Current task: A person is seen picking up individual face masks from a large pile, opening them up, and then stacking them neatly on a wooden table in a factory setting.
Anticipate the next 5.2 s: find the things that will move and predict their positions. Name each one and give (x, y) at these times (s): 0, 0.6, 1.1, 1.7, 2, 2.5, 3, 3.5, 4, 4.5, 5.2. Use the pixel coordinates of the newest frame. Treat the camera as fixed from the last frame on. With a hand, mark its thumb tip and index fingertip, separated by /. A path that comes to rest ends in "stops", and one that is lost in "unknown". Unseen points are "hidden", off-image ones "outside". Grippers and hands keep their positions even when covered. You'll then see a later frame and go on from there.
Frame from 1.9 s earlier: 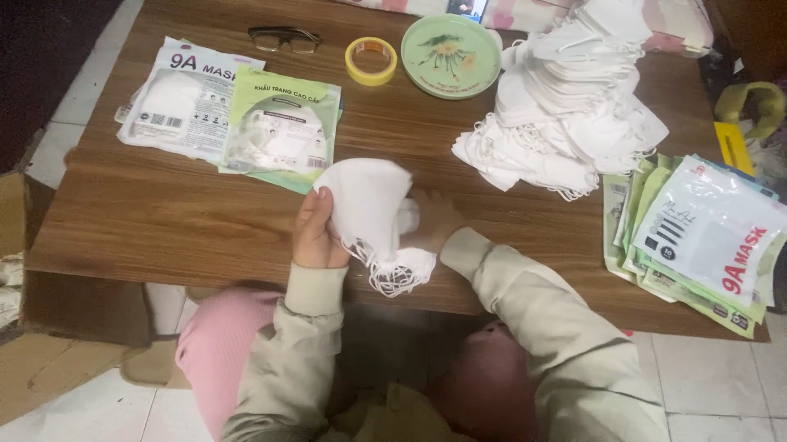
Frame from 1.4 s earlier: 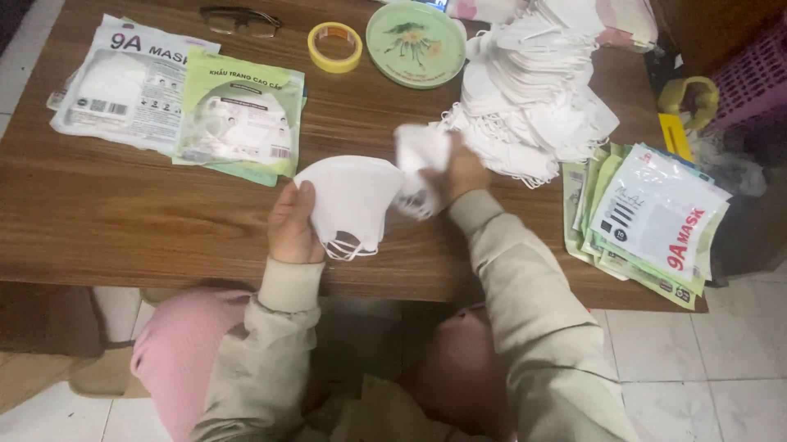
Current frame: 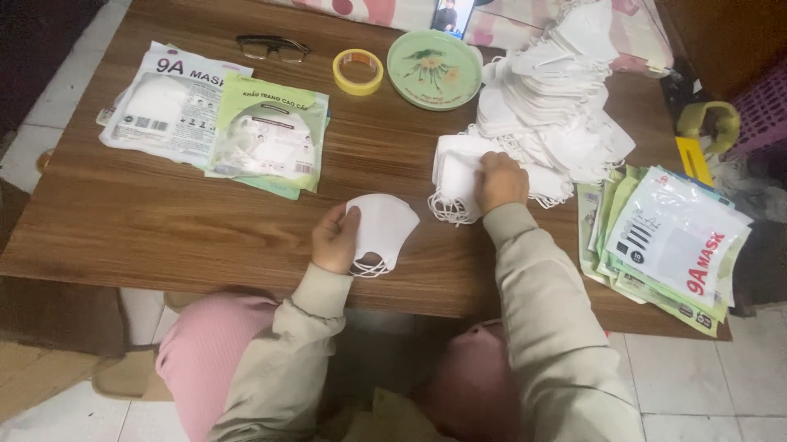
stack of white face masks: (381, 228) (389, 231) (390, 232) (393, 229) (393, 227) (393, 227) (380, 224) (385, 228) (383, 212) (394, 236) (422, 237)
white face mask: hidden hidden hidden hidden hidden (464, 169) (456, 166) (387, 226) hidden hidden hidden
left hand: (356, 211)/(359, 204) (363, 207)/(369, 202) (376, 213)/(377, 208) (375, 223)/(386, 211) (371, 222)/(380, 208) (368, 223)/(378, 209) (361, 219)/(369, 205) (364, 210)/(368, 207) (362, 194)/(365, 193) (376, 217)/(374, 216) (412, 218)/(396, 219)
right hand: (480, 172)/(485, 164) (407, 216)/(406, 210) (399, 220)/(404, 206) (401, 216)/(402, 209) (457, 185)/(468, 158) (475, 189)/(491, 156) (480, 156)/(483, 152) (405, 205)/(405, 195) (389, 203)/(381, 181) (486, 189)/(485, 170) (465, 189)/(481, 159)

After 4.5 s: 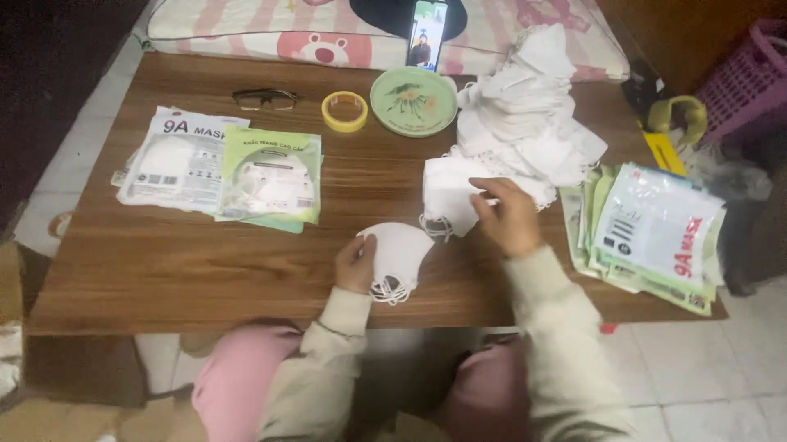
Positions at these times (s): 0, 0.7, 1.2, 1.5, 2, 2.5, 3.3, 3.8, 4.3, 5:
stack of white face masks: (396, 254) (422, 251) (391, 203) (399, 218) (390, 215) (405, 216) (407, 217) (400, 218) (409, 214) (395, 208)
white face mask: hidden (454, 185) (461, 179) (415, 218) hidden hidden hidden hidden hidden hidden
white face mask: hidden hidden hidden hidden hidden (447, 181) (429, 211) hidden hidden hidden
left hand: (377, 239)/(375, 238) (410, 234)/(396, 238) (377, 186)/(376, 190) (382, 185)/(389, 191) (378, 191)/(376, 194) (387, 191)/(383, 196) (381, 187)/(386, 191) (389, 193)/(389, 197) (397, 201)/(388, 168) (379, 198)/(380, 188)
right hand: (473, 198)/(470, 182) (455, 202)/(466, 173) (483, 164)/(492, 158) (431, 203)/(435, 197) (437, 196)/(440, 186) (455, 206)/(463, 181) (437, 200)/(444, 192) (416, 207)/(425, 198) (415, 217)/(424, 203) (458, 210)/(469, 183)

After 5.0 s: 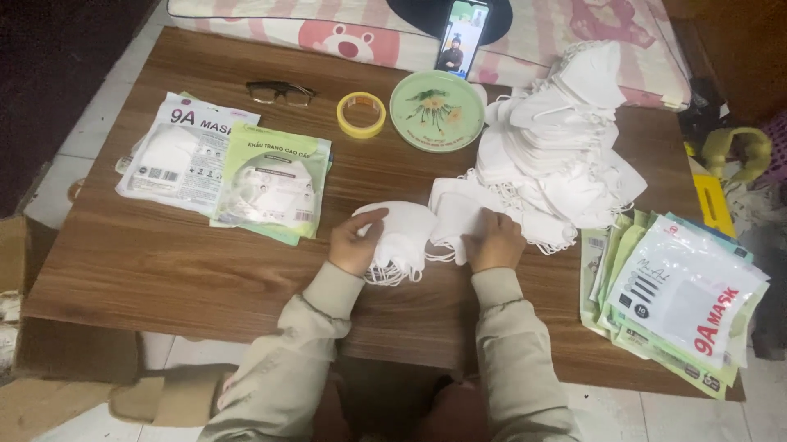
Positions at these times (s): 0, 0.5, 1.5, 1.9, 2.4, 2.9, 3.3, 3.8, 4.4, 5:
stack of white face masks: (397, 236) (390, 233) (399, 247) (400, 249) (402, 248) (398, 248) (388, 242) (408, 258) (404, 254) (395, 244)
white face mask: hidden hidden hidden hidden (460, 213) (460, 220) (441, 235) (415, 258) hidden hidden
left hand: (381, 224)/(385, 212) (372, 226)/(380, 213) (389, 225)/(386, 223) (390, 228)/(388, 226) (390, 227)/(387, 226) (386, 226)/(387, 225) (377, 220)/(374, 220) (399, 228)/(397, 232) (397, 231)/(391, 228) (384, 225)/(379, 222)
right hand: (468, 238)/(485, 211) (487, 215)/(492, 208) (463, 230)/(477, 210) (465, 234)/(483, 205) (475, 225)/(487, 211) (488, 219)/(490, 217) (478, 216)/(477, 213) (434, 234)/(434, 233) (467, 235)/(484, 207) (491, 213)/(498, 209)

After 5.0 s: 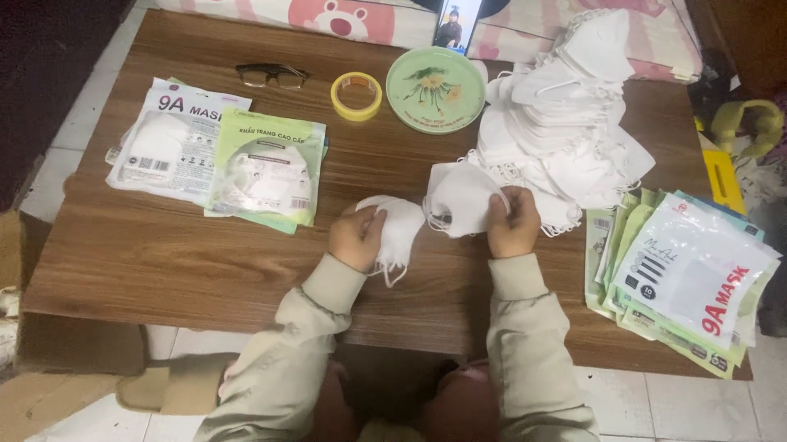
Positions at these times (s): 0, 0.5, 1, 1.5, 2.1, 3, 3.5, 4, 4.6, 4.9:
stack of white face masks: (395, 231) (409, 248) (405, 247) (411, 249) (412, 248) (389, 215) (391, 219) (395, 222) (387, 222) (396, 234)
white face mask: (464, 200) (418, 248) hidden hidden hidden hidden hidden hidden hidden hidden
white face mask: hidden hidden hidden hidden hidden hidden (458, 199) (456, 201) (462, 192) (415, 236)
left hand: (383, 211)/(378, 209) (400, 217)/(400, 220) (396, 218)/(395, 217) (407, 237)/(398, 186) (401, 236)/(414, 223) (369, 209)/(382, 191) (371, 211)/(383, 193) (376, 217)/(388, 200) (376, 213)/(381, 198) (389, 209)/(386, 206)
right hand: (494, 197)/(501, 193) (431, 229)/(433, 223) (419, 236)/(443, 197) (409, 249)/(421, 218) (408, 247)/(420, 221) (453, 205)/(473, 174) (482, 196)/(494, 183) (482, 198)/(484, 193) (495, 182)/(500, 179) (439, 208)/(440, 199)

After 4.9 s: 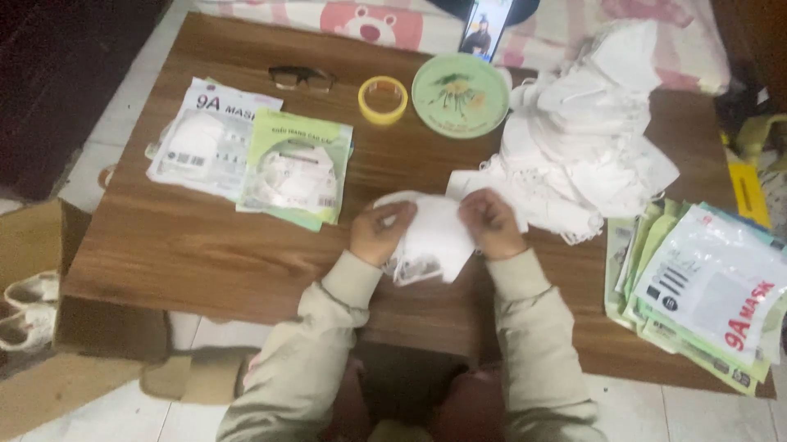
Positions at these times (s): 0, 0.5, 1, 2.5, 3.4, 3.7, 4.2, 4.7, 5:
stack of white face masks: (418, 233) (419, 239) (437, 260) (419, 234) (423, 242) (423, 242) (413, 234) (422, 236) (415, 234)
white face mask: hidden hidden hidden hidden (479, 198) (479, 200) (486, 197) (426, 233) hidden
left hand: (413, 208)/(409, 206) (408, 214)/(407, 210) (428, 230)/(426, 230) (408, 212)/(405, 212) (413, 218)/(408, 215) (412, 218)/(408, 217) (404, 212)/(399, 211) (414, 207)/(409, 209) (408, 204)/(397, 205)
right hand: (461, 209)/(461, 200) (489, 213)/(509, 191) (496, 205)/(507, 196) (516, 192)/(524, 189) (491, 206)/(508, 190) (496, 213)/(518, 183) (530, 189)/(536, 185) (453, 215)/(454, 208) (458, 240)/(451, 199)

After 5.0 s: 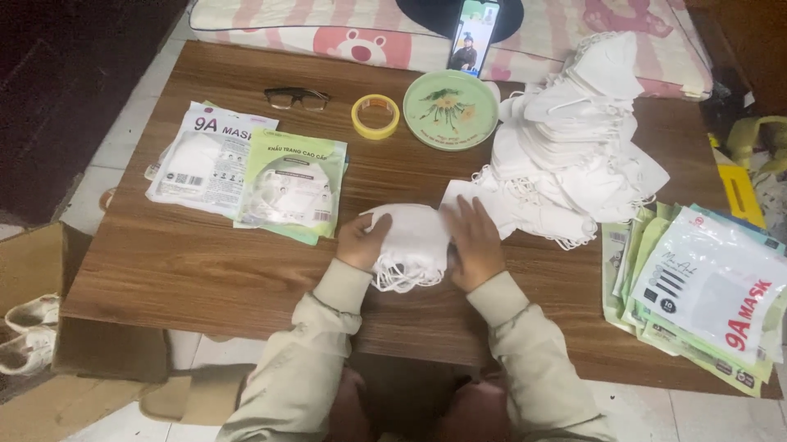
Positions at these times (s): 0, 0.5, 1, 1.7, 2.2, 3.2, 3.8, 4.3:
stack of white face masks: (409, 243) (417, 243) (420, 247) (418, 233) (428, 242) (399, 259) (402, 263) (403, 264)
left hand: (401, 214)/(392, 215) (380, 204)/(395, 213) (397, 208)/(402, 222) (396, 222)/(389, 210) (400, 212)/(396, 207) (374, 199)/(388, 226) (379, 203)/(385, 231) (383, 202)/(397, 227)
right hand: (453, 248)/(443, 208) (419, 254)/(431, 235) (418, 240)/(429, 249) (470, 231)/(466, 200) (433, 243)/(444, 225) (420, 251)/(421, 233) (428, 252)/(424, 232) (424, 251)/(418, 242)

